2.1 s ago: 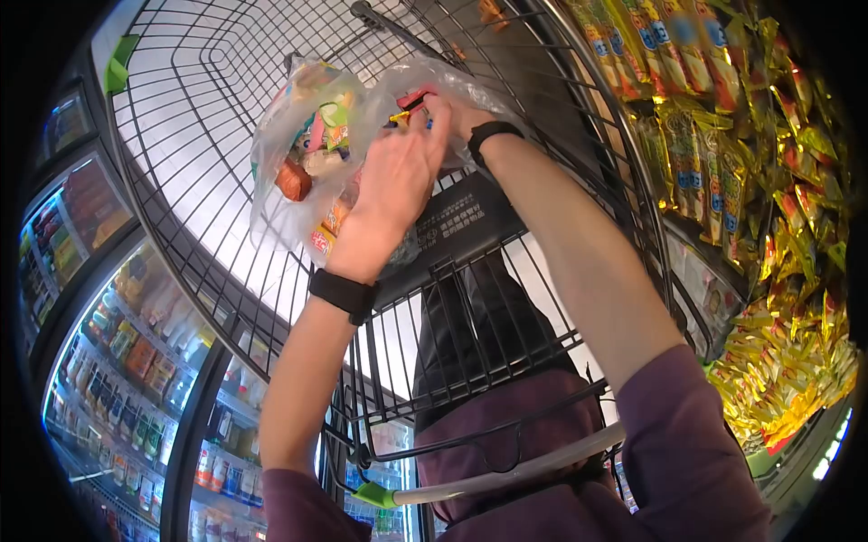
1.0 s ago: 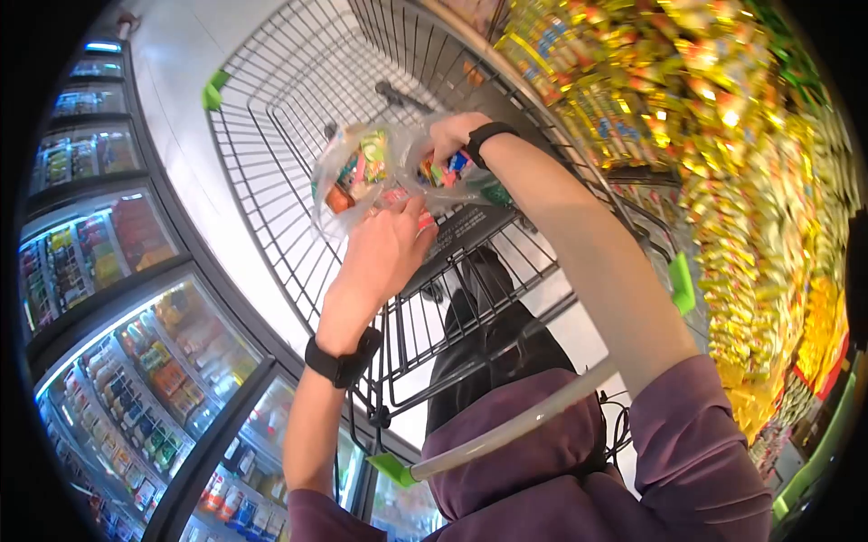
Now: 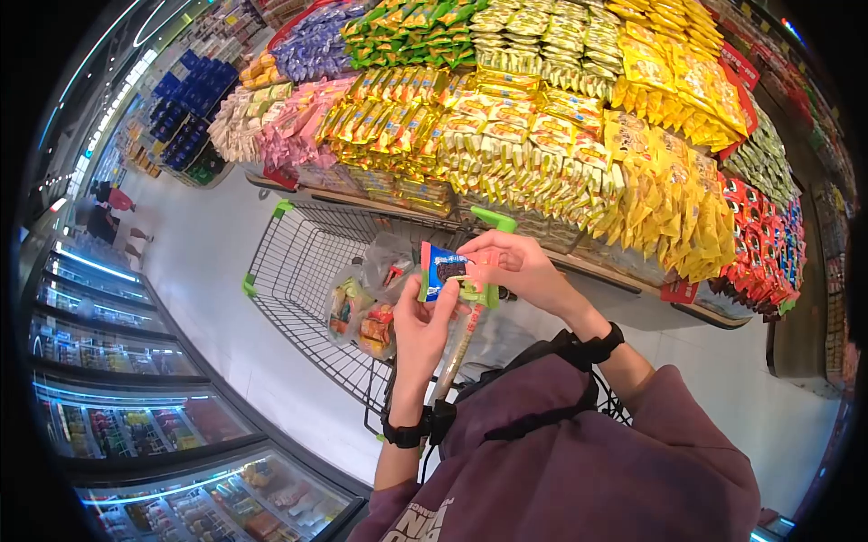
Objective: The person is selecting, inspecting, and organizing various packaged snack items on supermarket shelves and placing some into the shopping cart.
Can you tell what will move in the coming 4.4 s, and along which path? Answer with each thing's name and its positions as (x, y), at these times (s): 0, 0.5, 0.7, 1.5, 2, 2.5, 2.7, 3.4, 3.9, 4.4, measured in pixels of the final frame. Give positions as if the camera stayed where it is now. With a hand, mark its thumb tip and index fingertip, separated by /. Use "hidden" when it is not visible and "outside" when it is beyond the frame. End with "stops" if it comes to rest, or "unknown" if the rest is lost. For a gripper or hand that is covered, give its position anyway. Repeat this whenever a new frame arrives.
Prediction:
wire shopping cart with green corners: (355, 291) (355, 291) (355, 291) (376, 300) (384, 318) (413, 339) (426, 342) (523, 344) (593, 368) (629, 379)
blue, pink and green Oreo packet: (457, 274) (610, 255) (656, 257) (721, 292) (708, 360) (735, 389) (755, 389) (803, 377) (806, 384) (810, 344)
left hand: (455, 285)/(449, 278) (603, 257)/(597, 254) (651, 262)/(645, 252) (487, 298)/(473, 308) (491, 319)/(480, 327) (524, 350)/(507, 342) (551, 334)/(534, 326) (609, 326)/(598, 334) (652, 347)/(641, 357) (661, 386)/(652, 394)
right hand: (473, 274)/(461, 252) (626, 258)/(613, 241) (664, 270)/(654, 241) (727, 301)/(723, 278) (713, 369)/(712, 345) (739, 398)/(739, 376) (758, 397)/(761, 375) (804, 384)/(805, 368) (807, 390)/(808, 379) (812, 350)/(812, 338)

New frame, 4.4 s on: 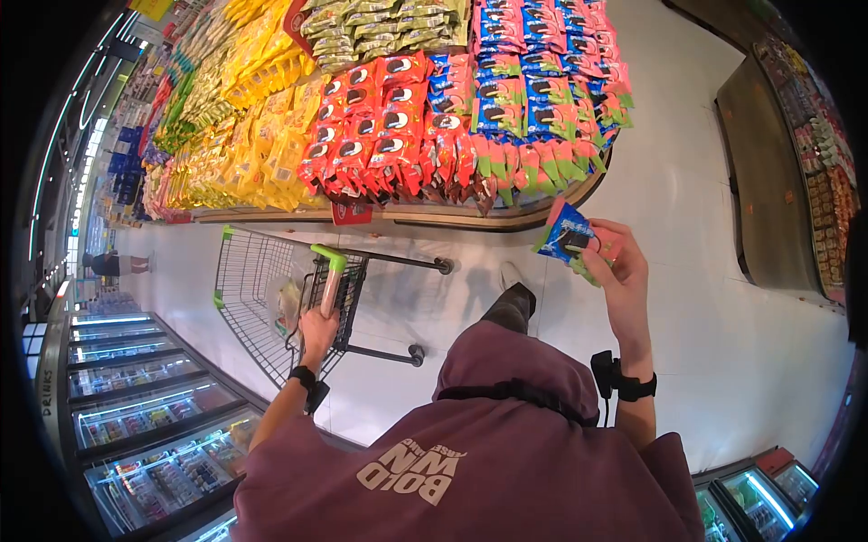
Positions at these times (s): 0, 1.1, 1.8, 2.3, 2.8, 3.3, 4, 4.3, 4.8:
wire shopping cart with green corners: (287, 305) (327, 272) (324, 261) stops
blue, pink and green Oreo packet: (575, 240) (535, 120) (557, 126) (566, 133) (538, 128) (523, 115) (518, 124) (517, 128) (516, 116)
left hand: (333, 312)/(329, 319) (415, 294)/(401, 302) (334, 251)/(356, 259) (353, 271)/(351, 279) (441, 206)/(434, 212) (496, 110)/(500, 105) (485, 107)/(492, 112) (480, 104)/(491, 113) (493, 115)/(485, 104)
right hand: (583, 254)/(588, 224) (544, 128)/(540, 108) (561, 135)/(558, 116) (571, 143)/(570, 124) (545, 135)/(547, 112) (543, 118)/(545, 112) (555, 110)/(544, 121) (545, 110)/(540, 121) (548, 104)/(542, 109)

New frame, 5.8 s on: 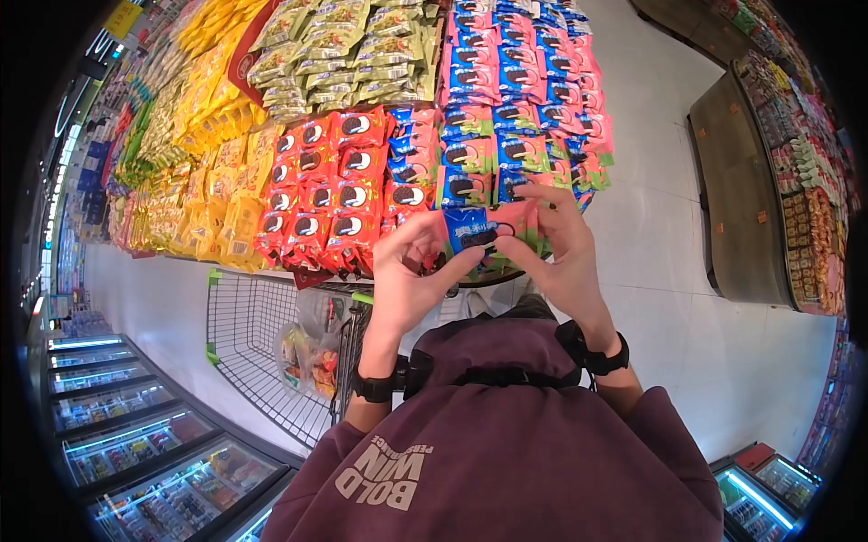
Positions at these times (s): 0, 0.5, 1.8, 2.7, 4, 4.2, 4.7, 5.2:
blue, pink and green Oreo packet: (486, 230) (479, 234) (490, 237) (468, 246) (466, 119) (473, 124) (475, 118) (475, 116)
left hand: (471, 254)/(461, 213) (461, 245)/(447, 195) (497, 254)/(478, 242) (456, 257)/(460, 244) (469, 163)/(467, 141) (472, 148)/(469, 117) (480, 155)/(476, 118) (476, 151)/(477, 118)
right hand: (501, 242)/(513, 195) (521, 237)/(511, 199) (508, 238)/(506, 209) (480, 275)/(493, 256) (473, 128)/(464, 110) (480, 125)/(472, 107) (497, 110)/(510, 104) (500, 113)/(509, 103)

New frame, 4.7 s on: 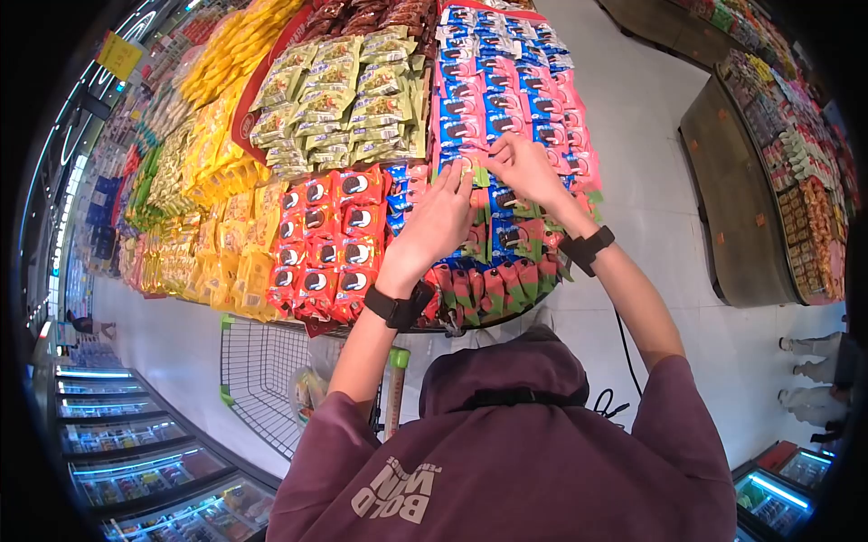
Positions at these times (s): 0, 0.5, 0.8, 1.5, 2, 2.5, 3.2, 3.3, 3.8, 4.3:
left hand: (471, 208)/(466, 172) (467, 205)/(466, 172) (435, 185)/(439, 178) (438, 177)/(440, 174) (446, 187)/(461, 169) (454, 205)/(456, 183) (510, 369)/(498, 372) (520, 377)/(508, 379) (503, 418)/(494, 418) (333, 440)/(332, 439)
right hand: (486, 162)/(498, 153) (488, 163)/(497, 153) (484, 179)/(490, 163) (483, 175)/(493, 162) (476, 177)/(474, 160) (475, 188)/(465, 167) (514, 375)/(509, 364) (523, 380)/(520, 371) (508, 408)/(504, 405) (316, 418)/(306, 413)

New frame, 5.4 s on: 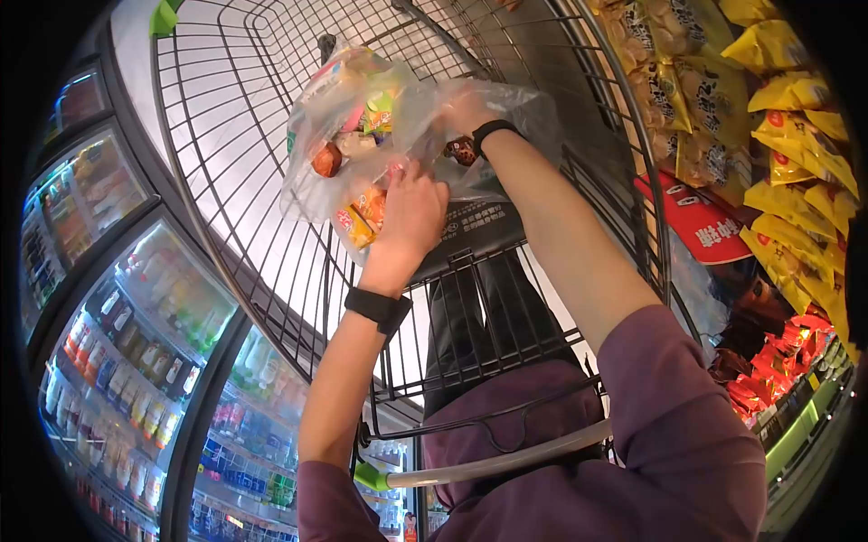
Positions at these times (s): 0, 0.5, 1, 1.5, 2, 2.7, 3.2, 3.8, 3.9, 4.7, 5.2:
red Oreo packet: hidden hidden (512, 275) outside (698, 531) (736, 489) (740, 481) (735, 485) (734, 489) (741, 481) (742, 478)
left hand: (436, 201)/(435, 196) (448, 212)/(441, 194) (455, 354)/(427, 288) (600, 541)/(610, 521) (696, 515)/(708, 508) (732, 484)/(742, 469) (745, 473)/(743, 465) (741, 479)/(735, 476) (741, 479)/(732, 479) (738, 474)/(725, 469) (739, 478)/(724, 477)
right hand: (438, 122)/(438, 105) (442, 109)/(447, 103) (509, 271)/(512, 223) (626, 538)/outside (692, 508)/(691, 501) (741, 474)/(739, 467) (744, 463)/(739, 459) (746, 462)/(737, 461) (745, 468)/(735, 466) (742, 470)/(734, 469) (743, 459)/(732, 459)

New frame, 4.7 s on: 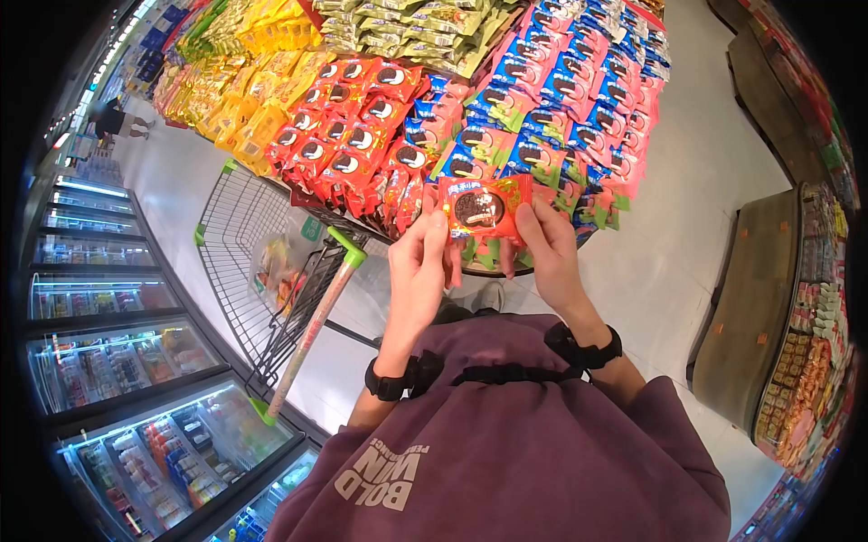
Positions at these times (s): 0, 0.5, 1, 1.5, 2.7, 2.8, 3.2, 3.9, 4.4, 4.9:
red Oreo packet: (483, 210) (490, 208) (492, 228) (489, 230) (476, 241) (474, 243) (474, 219) (484, 207) (482, 222) (493, 216)
left hand: (434, 214)/(452, 240) (445, 214)/(457, 246) (467, 209)/(459, 238) (444, 204)/(453, 236) (472, 247)/(465, 217) (471, 248)/(465, 221) (478, 230)/(465, 211) (435, 219)/(418, 190) (470, 239)/(447, 199) (479, 254)/(480, 213)
right hand: (523, 209)/(503, 227) (527, 206)/(517, 230) (524, 206)/(505, 223) (527, 200)/(513, 228) (492, 242)/(491, 219) (494, 243)/(492, 224) (493, 232)/(512, 190) (492, 237)/(500, 192) (505, 221)/(506, 189) (506, 216)/(511, 191)

